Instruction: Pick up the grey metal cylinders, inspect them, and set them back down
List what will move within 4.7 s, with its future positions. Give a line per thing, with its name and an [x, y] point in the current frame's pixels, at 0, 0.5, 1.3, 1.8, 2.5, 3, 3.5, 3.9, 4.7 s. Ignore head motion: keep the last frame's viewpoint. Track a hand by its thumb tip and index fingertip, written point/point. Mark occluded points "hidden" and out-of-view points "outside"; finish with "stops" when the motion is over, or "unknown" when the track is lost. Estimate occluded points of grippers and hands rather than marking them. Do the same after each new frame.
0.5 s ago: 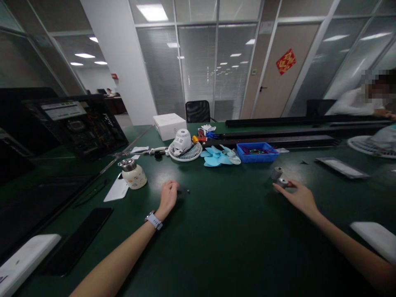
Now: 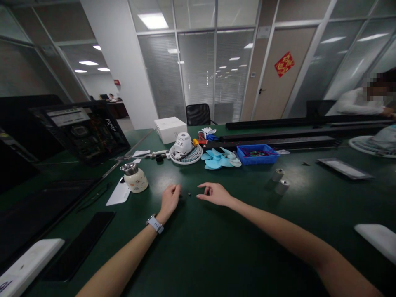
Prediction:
grey metal cylinder: [278, 175] [278, 175] [278, 175] [278, 175] [270, 165] [205, 194] [205, 194] [205, 194] [283, 170]
small dark metal insert: [189, 195] [234, 184] [284, 181] hidden hidden hidden hidden hidden hidden
left hand: [179, 185]/[180, 194] [182, 185]/[181, 196] [182, 186]/[181, 196] [183, 186]/[182, 197] [183, 186]/[182, 197] [198, 191]/[198, 187] [190, 186]/[192, 183] [182, 194]/[182, 191] [172, 186]/[176, 189]
right hand: [199, 198]/[198, 189] [237, 186]/[234, 183] [285, 182]/[284, 181] [286, 180]/[285, 179] [264, 166]/[270, 162] [201, 201]/[202, 192] [201, 203]/[202, 192] [201, 202]/[202, 189] [279, 169]/[285, 168]

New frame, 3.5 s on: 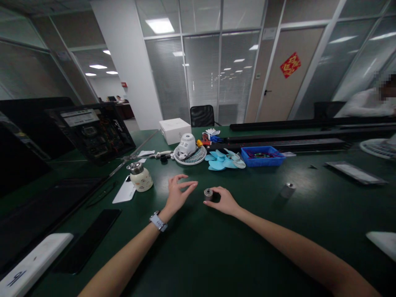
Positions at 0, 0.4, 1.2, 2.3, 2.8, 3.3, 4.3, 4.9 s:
grey metal cylinder: [288, 191] [288, 191] [288, 191] [288, 191] [288, 191] [288, 191] [213, 192] [213, 192]
grey metal cylinder: [209, 195] [208, 194] [289, 173] [289, 177] stops
small dark metal insert: hidden hidden [185, 195] [207, 180] hidden hidden hidden hidden
left hand: [195, 186]/[196, 184] [186, 194]/[186, 192] [176, 186]/[180, 189] [177, 186]/[180, 190] [177, 186]/[180, 190] [178, 187]/[180, 190] [207, 191]/[206, 187] [205, 185]/[206, 182]
right hand: [205, 203]/[206, 192] [205, 203]/[205, 190] [285, 171]/[291, 170] [211, 181]/[209, 179] [294, 170]/[294, 168] [292, 171]/[290, 170] [212, 199]/[213, 187] [210, 199]/[211, 189]

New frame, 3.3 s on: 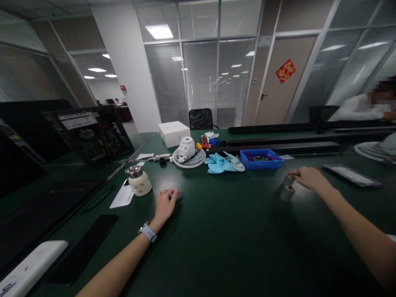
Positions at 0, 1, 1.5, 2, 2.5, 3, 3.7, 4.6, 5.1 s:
grey metal cylinder: [287, 193] [213, 195] [213, 196] [213, 196] [299, 192] stops
grey metal cylinder: [288, 181] [288, 181] [288, 181] [288, 181] [288, 181] [288, 181] [288, 181] [288, 181] [283, 174]
small dark metal insert: hidden hidden hidden [189, 198] [190, 200] [190, 200] [250, 179] hidden hidden
left hand: [177, 191]/[180, 194] [207, 195]/[206, 191] [205, 189]/[206, 186] [186, 195]/[188, 190] [182, 193]/[183, 202] [180, 193]/[182, 202] [184, 192]/[182, 204] stops
right hand: [291, 174]/[288, 173] [212, 202]/[212, 191] [210, 203]/[211, 192] [210, 202]/[211, 192] [291, 191]/[299, 187] [208, 201]/[207, 191] [254, 181]/[250, 179] [300, 183]/[300, 179] [275, 172]/[280, 170]

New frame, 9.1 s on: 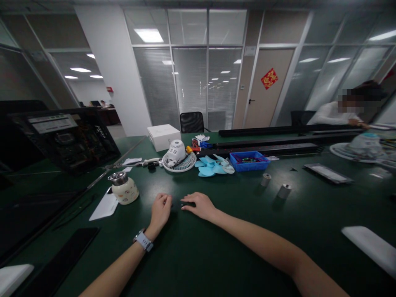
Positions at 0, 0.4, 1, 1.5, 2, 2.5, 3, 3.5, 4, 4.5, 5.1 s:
grey metal cylinder: [284, 191] [284, 191] [284, 191] [284, 191] [284, 191] [285, 190] [212, 202] [202, 202] [200, 202] [230, 193] [250, 192]
small dark metal insert: [181, 205] [210, 181] hidden hidden hidden hidden hidden hidden hidden hidden hidden
left hand: [171, 195]/[172, 204] [172, 194]/[172, 205] [173, 195]/[173, 206] [174, 195]/[173, 207] [174, 195]/[173, 207] [176, 196]/[174, 207] [181, 198]/[181, 206] [201, 198]/[201, 196] [179, 203]/[180, 200] [174, 198]/[178, 194] [168, 201]/[169, 210]
right hand: [182, 210]/[180, 201] [214, 182]/[212, 180] [268, 172]/[269, 172] [267, 173]/[268, 173] [266, 173]/[268, 174] [279, 192]/[282, 178] [206, 209]/[207, 184] [196, 212]/[196, 192] [195, 213]/[196, 194] [227, 198]/[225, 186] [246, 189]/[251, 176]

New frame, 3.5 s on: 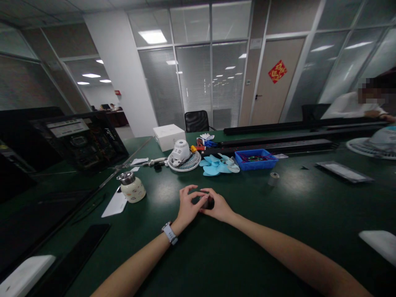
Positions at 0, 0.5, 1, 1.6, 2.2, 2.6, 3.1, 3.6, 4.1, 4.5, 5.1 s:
grey metal cylinder: [206, 202] [204, 202] [235, 192] [257, 191] [279, 189] stops
grey metal cylinder: [273, 179] [273, 179] [273, 179] [273, 179] [273, 179] [273, 179] [273, 179] [273, 178] [206, 204] stops
small dark metal insert: hidden hidden [186, 206] [186, 206] [205, 195] [282, 180] hidden hidden hidden hidden hidden
left hand: [205, 197]/[206, 195] [185, 202]/[185, 199] [180, 197]/[183, 194] [174, 201]/[174, 209] [175, 204]/[175, 213] [176, 205]/[175, 213] [177, 205]/[175, 213] [177, 204]/[176, 213] [178, 203]/[179, 213] [203, 199]/[204, 195] [183, 206]/[183, 204]
right hand: [201, 212]/[201, 192] [200, 212]/[201, 193] [232, 198]/[230, 186] [252, 189]/[257, 175] [209, 196]/[208, 194] [285, 181]/[284, 179] [281, 183]/[282, 183] [266, 172]/[275, 162] [201, 206]/[201, 178] [204, 214]/[204, 198] [203, 213]/[201, 198]

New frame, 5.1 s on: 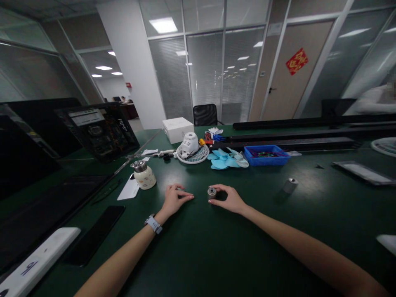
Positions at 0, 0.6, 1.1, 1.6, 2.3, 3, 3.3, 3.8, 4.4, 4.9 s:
grey metal cylinder: [290, 186] [290, 186] [290, 186] [290, 186] [290, 186] [290, 186] [290, 186] [288, 186] [209, 194] [211, 193]
grey metal cylinder: [212, 193] [286, 166] [292, 177] stops
left hand: [191, 195]/[191, 193] [179, 187]/[186, 189] [179, 189]/[185, 195] [178, 191]/[180, 198] [181, 192]/[181, 200] [182, 193]/[182, 200] [182, 193]/[182, 200] [182, 192]/[182, 200] [188, 190]/[191, 193] [206, 189]/[206, 187]
right hand: [210, 202]/[209, 188] [278, 165]/[286, 163] unknown

